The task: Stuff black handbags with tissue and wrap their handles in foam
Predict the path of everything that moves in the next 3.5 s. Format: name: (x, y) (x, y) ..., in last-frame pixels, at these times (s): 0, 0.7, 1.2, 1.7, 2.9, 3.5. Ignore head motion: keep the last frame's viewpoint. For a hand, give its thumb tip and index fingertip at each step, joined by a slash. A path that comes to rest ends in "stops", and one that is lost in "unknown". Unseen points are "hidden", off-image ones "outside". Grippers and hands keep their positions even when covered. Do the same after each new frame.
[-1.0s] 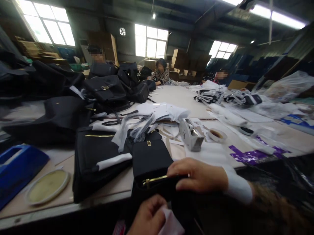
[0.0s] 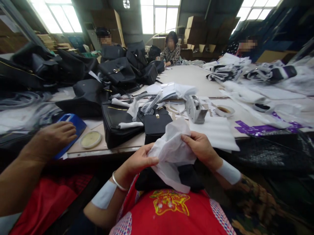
white tissue paper sheet: (172, 151) (166, 140) (161, 140) (165, 139) (159, 136) (169, 148)
left hand: (159, 159)/(165, 149) (151, 128)/(143, 114) (155, 123)/(153, 125) (149, 121)/(146, 113) (159, 151)/(158, 151) (169, 149)/(166, 147)
right hand: (182, 137)/(181, 141) (179, 127)/(176, 126) (180, 137)/(182, 137) (181, 122)/(182, 125) (167, 137)/(164, 130) (162, 143)/(158, 133)

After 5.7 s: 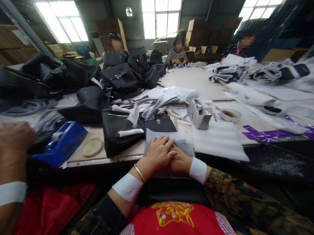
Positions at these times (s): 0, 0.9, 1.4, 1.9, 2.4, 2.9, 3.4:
white tissue paper sheet: (169, 149) (170, 154) (169, 153) (169, 155) (166, 155) (166, 153) (160, 155)
black handbag with gold clasp: (171, 168) (171, 168) (171, 168) (170, 174) (166, 177) (163, 172) (163, 172)
left hand: (175, 153)/(173, 141) (174, 153)/(167, 137) (176, 158)/(169, 141) (175, 158)/(169, 141) (169, 155)/(165, 141) (171, 155)/(166, 140) (153, 153)/(149, 140)
right hand: (161, 164)/(156, 154) (180, 134)/(177, 133) (181, 136)/(183, 130) (194, 173)/(183, 174) (189, 175)/(194, 183) (178, 151)/(174, 144) (166, 159)/(165, 142)

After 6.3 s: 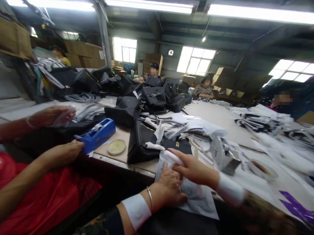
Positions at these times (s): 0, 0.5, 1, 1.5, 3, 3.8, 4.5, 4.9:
white tissue paper sheet: (189, 189) (180, 189) (186, 181) (188, 187) (187, 183) (189, 187) (187, 185) (189, 188)
black handbag with wrapped handles: (146, 144) (143, 136) (148, 135) stops
narrow white foam strip: (171, 157) (152, 160) (163, 134) (173, 161) (186, 164) (178, 163) (179, 162) hidden
left hand: (191, 198)/(186, 174) (188, 198)/(189, 174) (189, 197)/(186, 172) (190, 197)/(187, 171) (188, 185)/(184, 167) stops
right hand: (177, 166)/(172, 151) (146, 143)/(147, 138) (164, 136)/(165, 136) (180, 161)/(177, 161) (204, 163)/(204, 165) (192, 168)/(189, 167) (177, 148)/(179, 144) (182, 158)/(181, 156)

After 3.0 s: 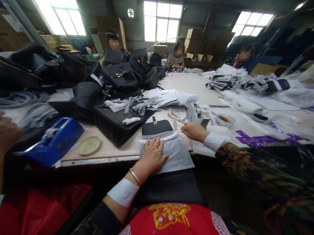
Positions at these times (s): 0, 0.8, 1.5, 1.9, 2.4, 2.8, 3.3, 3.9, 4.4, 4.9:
white tissue paper sheet: (168, 153) (170, 156) (168, 156) (169, 157) (164, 162) (161, 167) (163, 169) (162, 161) (162, 163) (160, 167)
black handbag with gold clasp: (168, 170) (168, 170) (167, 167) (167, 173) (167, 174) (168, 175) (170, 177) (175, 173) (175, 175) (174, 176)
narrow white foam strip: (164, 138) (158, 140) (157, 139) hidden hidden hidden hidden hidden hidden hidden
left hand: (169, 155)/(164, 141) (169, 157)/(163, 141) (168, 157)/(163, 141) (168, 157)/(164, 141) (165, 163)/(167, 153) (143, 170)/(140, 165) (154, 173)/(157, 163) (163, 168)/(164, 156) (159, 171)/(164, 158) (160, 172)/(164, 160)
right hand: (180, 132)/(181, 133) (171, 139)/(169, 140) (155, 127)/(157, 123) (159, 135)/(158, 133) (165, 156)/(161, 152) (169, 164)/(161, 159) (166, 168)/(163, 159) (172, 153)/(171, 154) (170, 155)/(170, 155) (170, 162)/(167, 161)

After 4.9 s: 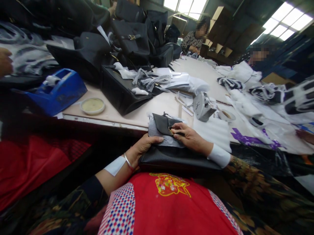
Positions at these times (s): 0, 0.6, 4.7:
left hand: (165, 140)/(168, 133) (161, 133)/(162, 130) unknown
right hand: (174, 136)/(170, 135) (171, 150)/(167, 135) (179, 125)/(175, 125)

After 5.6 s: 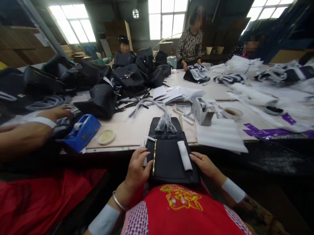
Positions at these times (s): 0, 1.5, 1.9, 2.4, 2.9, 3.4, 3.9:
black handbag with wrapped handles: (171, 157) (175, 146) stops
white foam sheet: (220, 136) (219, 132) (226, 130) (223, 127) (256, 140) (173, 125) (178, 131)
left hand: (153, 160)/(151, 152) (196, 136)/(198, 132) (215, 144)/(215, 138) (215, 130)/(211, 132) (221, 132)/(219, 134) (156, 123)/(156, 128) (160, 145)/(157, 140)
right hand: (189, 155)/(186, 157) (237, 144)/(246, 140) (247, 136)/(249, 131) (219, 139)/(213, 130) unknown

